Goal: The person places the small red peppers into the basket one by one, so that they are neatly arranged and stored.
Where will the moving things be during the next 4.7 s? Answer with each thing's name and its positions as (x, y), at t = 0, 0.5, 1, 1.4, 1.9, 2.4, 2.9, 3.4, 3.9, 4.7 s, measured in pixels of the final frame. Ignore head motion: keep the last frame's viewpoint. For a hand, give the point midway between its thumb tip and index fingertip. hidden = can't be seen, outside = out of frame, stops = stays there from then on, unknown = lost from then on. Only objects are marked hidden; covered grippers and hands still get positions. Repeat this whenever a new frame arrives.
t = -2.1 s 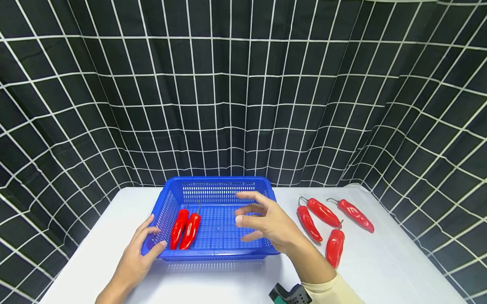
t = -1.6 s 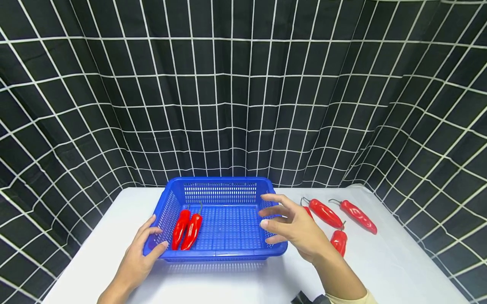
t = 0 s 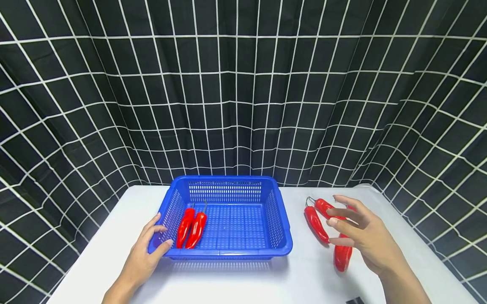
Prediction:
right hand: (336, 207) (352, 209) (360, 216) (360, 221) (360, 228) (356, 232) (351, 232) (347, 235) (344, 239) (349, 223)

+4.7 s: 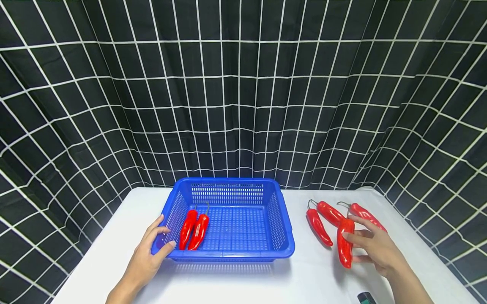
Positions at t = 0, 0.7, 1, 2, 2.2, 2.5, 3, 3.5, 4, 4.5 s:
small red pepper: (345, 242) (341, 231) (334, 228) (301, 218) (294, 218) (282, 216) (262, 214) (250, 215) (240, 218) (230, 221)
right hand: (351, 225) (346, 210) (341, 205) (308, 196) (302, 196) (289, 194) (270, 195) (256, 197) (245, 199) (235, 204)

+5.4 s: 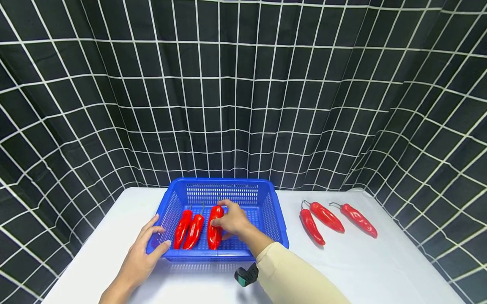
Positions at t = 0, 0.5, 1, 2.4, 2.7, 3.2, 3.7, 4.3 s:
right hand: (218, 215) (217, 222) (217, 222) (228, 204) (247, 197) (276, 192) (305, 189) (315, 196)

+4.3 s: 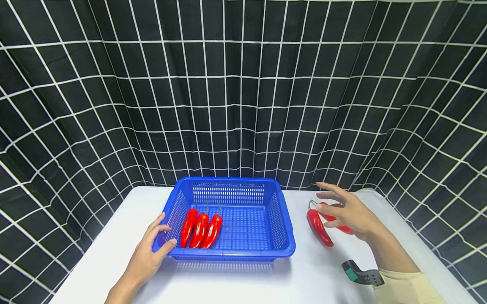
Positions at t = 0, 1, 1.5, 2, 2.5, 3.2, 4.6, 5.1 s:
small red pepper: (319, 228) (319, 228) (319, 228) (321, 229) (319, 228) (317, 232) (333, 226) (337, 226)
right hand: (322, 196) (326, 208) (325, 213) (323, 217) (320, 218) (318, 222) (333, 213) (334, 209)

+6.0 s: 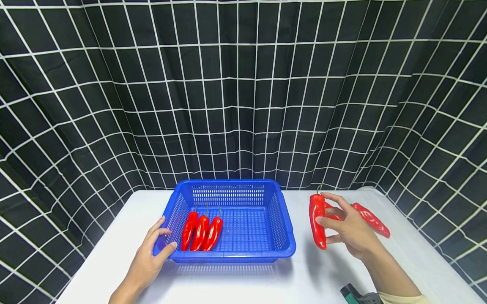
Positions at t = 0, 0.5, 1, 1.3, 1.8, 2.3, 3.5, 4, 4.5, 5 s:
small red pepper: (317, 221) (305, 222) (293, 222) (286, 222) (273, 222) (258, 221) (234, 224) (229, 228) (225, 230) (224, 233)
right hand: (324, 206) (311, 206) (299, 206) (292, 206) (279, 207) (264, 206) (239, 211) (234, 217) (231, 221) (231, 227)

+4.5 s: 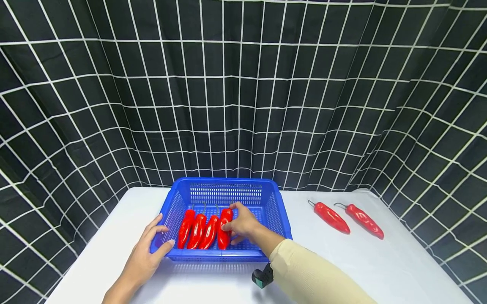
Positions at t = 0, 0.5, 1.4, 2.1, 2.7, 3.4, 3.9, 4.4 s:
right hand: (229, 219) (229, 226) (232, 218) (242, 214) (255, 218) (284, 217) (312, 210) (336, 201)

